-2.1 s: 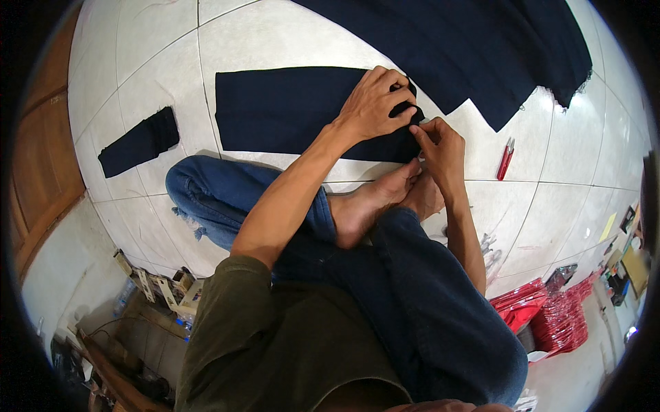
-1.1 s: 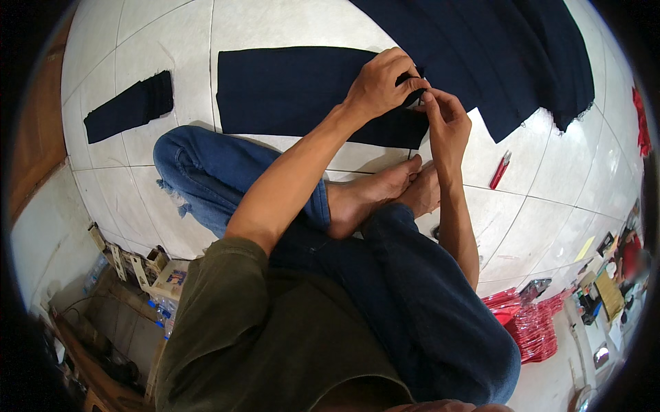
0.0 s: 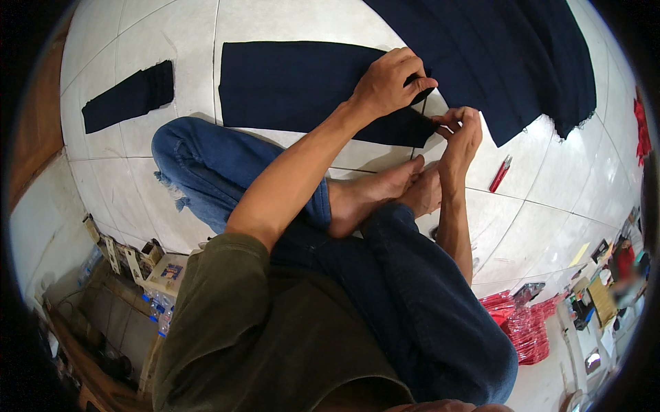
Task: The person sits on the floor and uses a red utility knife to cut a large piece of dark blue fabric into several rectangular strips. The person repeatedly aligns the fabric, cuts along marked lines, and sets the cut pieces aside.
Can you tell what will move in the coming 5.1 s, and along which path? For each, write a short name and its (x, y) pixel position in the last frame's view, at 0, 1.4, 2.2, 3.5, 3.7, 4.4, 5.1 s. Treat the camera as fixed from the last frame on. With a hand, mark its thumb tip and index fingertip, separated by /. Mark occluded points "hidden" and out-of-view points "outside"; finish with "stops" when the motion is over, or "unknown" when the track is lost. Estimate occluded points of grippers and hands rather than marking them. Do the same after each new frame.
left hand: (437, 87)/(418, 78) (432, 74)/(412, 71) (425, 58)/(407, 58) (415, 47)/(398, 51) (416, 47)/(399, 52) (418, 47)/(400, 52) (391, 118)/(392, 108)
right hand: (464, 108)/(453, 106) (412, 112)/(414, 115) (408, 101)/(413, 100) (400, 113)/(407, 114) (403, 104)/(407, 105) (407, 104)/(406, 102) (434, 115)/(428, 116)

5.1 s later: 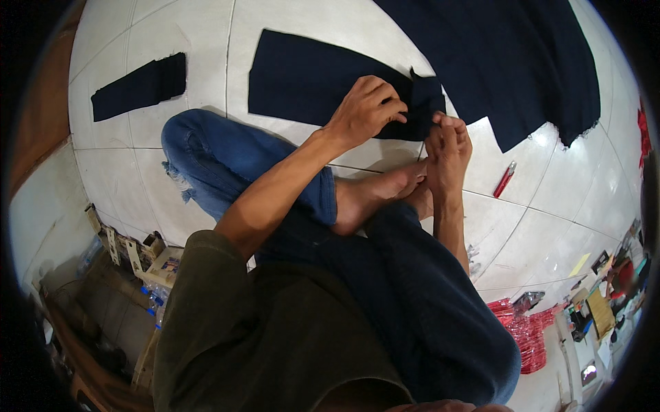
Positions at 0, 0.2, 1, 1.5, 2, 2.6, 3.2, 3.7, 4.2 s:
dark blue rectangular fabric piece: (332, 84) (360, 87) (347, 84) (330, 68) (346, 62) (351, 72) stops
left hand: (401, 120)/(402, 110) (369, 80)/(360, 55) (328, 61)/(314, 30) (386, 83)/(391, 69) (351, 88)/(365, 79) (444, 143)/(443, 131) (442, 161)/(439, 170) (381, 102)/(384, 97) (335, 97)/(337, 86)
right hand: (443, 118)/(437, 119) (452, 116)/(446, 120) (514, 248)/(512, 247) (498, 260)/(510, 259) (484, 151)/(492, 149) (437, 162)/(439, 157) (457, 201)/(464, 196) (447, 297)/(458, 295) (494, 281)/(511, 276)

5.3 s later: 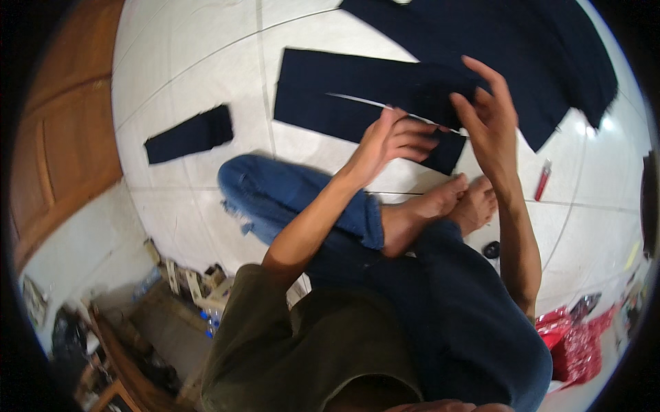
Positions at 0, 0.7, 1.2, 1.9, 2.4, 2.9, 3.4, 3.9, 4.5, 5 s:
dark blue rectangular fabric piece: (366, 105) (365, 120) (370, 117) (354, 114) hidden hidden hidden hidden hidden hidden
narrow dark blue fabric strip: (423, 41) (423, 41) (423, 41) (452, 86) (377, 123) (369, 116) (245, 120) (193, 134) stops
large dark blue fabric sheet: (536, 57) (536, 57) (536, 57) (536, 57) (536, 57) (536, 57) (536, 57) (536, 57) (536, 57) (500, 60)
left hand: (391, 106)/(417, 114) (285, 87)/(282, 89) (291, 85)/(276, 81) (434, 53)/(451, 56) (286, 83)/(283, 88) (298, 87)/(275, 83) (176, 129)/(175, 130) (154, 146)/(157, 152) (214, 25)/(191, 19) (429, 51)/(419, 13)
right hand: (458, 98)/(460, 72) (464, 170)/(456, 161) (465, 167)/(467, 151) (502, 144)/(524, 119) (461, 173)/(458, 161) (450, 156)/(459, 136) (324, 123)/(328, 113) (217, 121)/(218, 111) (513, 126)/(528, 112) (454, 171)/(466, 149)

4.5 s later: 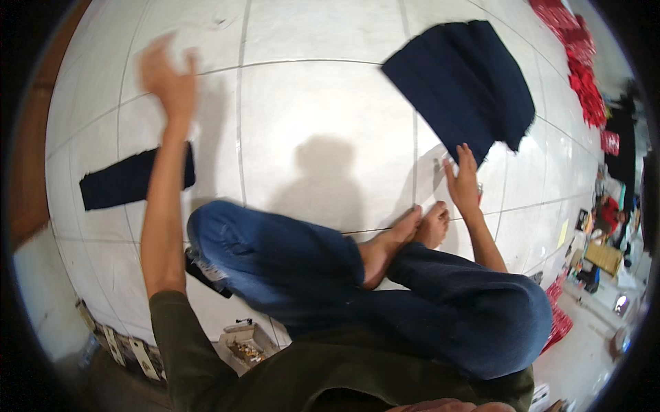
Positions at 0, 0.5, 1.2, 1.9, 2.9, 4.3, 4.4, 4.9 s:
large dark blue fabric sheet: (469, 88) (440, 111) (429, 129) stops
red thread snips: (473, 198) (473, 198) (475, 201) (452, 192) (458, 204) (452, 195) (449, 195) (444, 197)
left hand: (193, 50)/(174, 34) (381, 104)/(378, 70) (418, 204)/(419, 201) (442, 215)/(444, 209) (453, 240)/(460, 239) (438, 198)/(454, 161) stops
right hand: (447, 161)/(459, 148) (405, 205)/(414, 186) (470, 200)/(475, 197) (446, 200)/(454, 190) (455, 209)/(464, 199) (455, 198)/(452, 197) (452, 197)/(449, 197) (447, 197)/(444, 199)

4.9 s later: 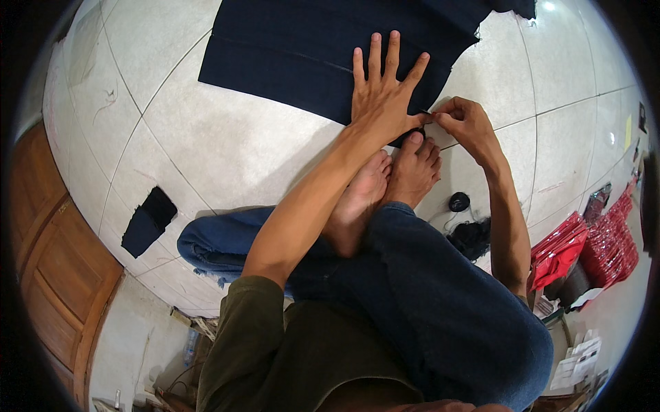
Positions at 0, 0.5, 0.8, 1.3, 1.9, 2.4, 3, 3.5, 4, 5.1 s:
red thread snips: (435, 115) (433, 111) (434, 115) (429, 108) (492, 131) stops
left hand: (432, 124)/(429, 59) (429, 124)/(429, 59) (428, 126)/(430, 58) (426, 119)/(430, 61) (435, 81)/(430, 70) (432, 71)/(422, 60) (433, 72)/(422, 60) (430, 69)/(420, 59) (431, 69)/(419, 58) (438, 80)/(427, 69)
right hand: (439, 116)/(440, 116) (437, 111)/(436, 113) (440, 118)/(443, 116) (437, 108)/(440, 107) (421, 110)/(429, 106) (433, 84)/(433, 86) (426, 86)/(428, 89) (445, 96)/(444, 96) (436, 90)/(434, 94) (433, 100)/(439, 96)

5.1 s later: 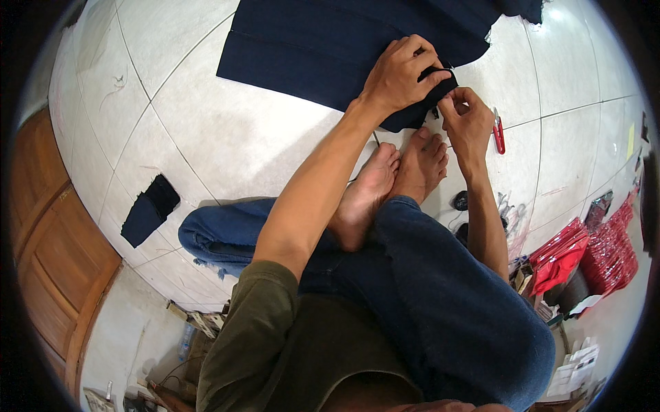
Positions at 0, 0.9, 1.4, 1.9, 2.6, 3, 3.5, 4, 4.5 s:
large dark blue fabric sheet: (351, 41) (350, 43) (350, 43) (354, 40) (351, 42) (341, 46) stops
red thread snips: (498, 132) (498, 132) (498, 132) (498, 132) (498, 132) (498, 132) (495, 130) (464, 103) (440, 110)
left hand: (447, 79)/(437, 68) (445, 75)/(436, 65) (446, 72)/(434, 61) (444, 72)/(432, 62) (445, 74)/(436, 63) (392, 115)/(403, 76) (425, 109)/(438, 72) (429, 99)/(439, 66) (425, 107)/(443, 66)
right hand: (442, 98)/(447, 95) (443, 95)/(440, 99) (432, 99)/(440, 93) (440, 98)/(439, 101) (464, 95)/(453, 94) (533, 170)/(531, 166) (488, 126)/(495, 120) (464, 101)/(463, 101) (442, 108)/(440, 111)

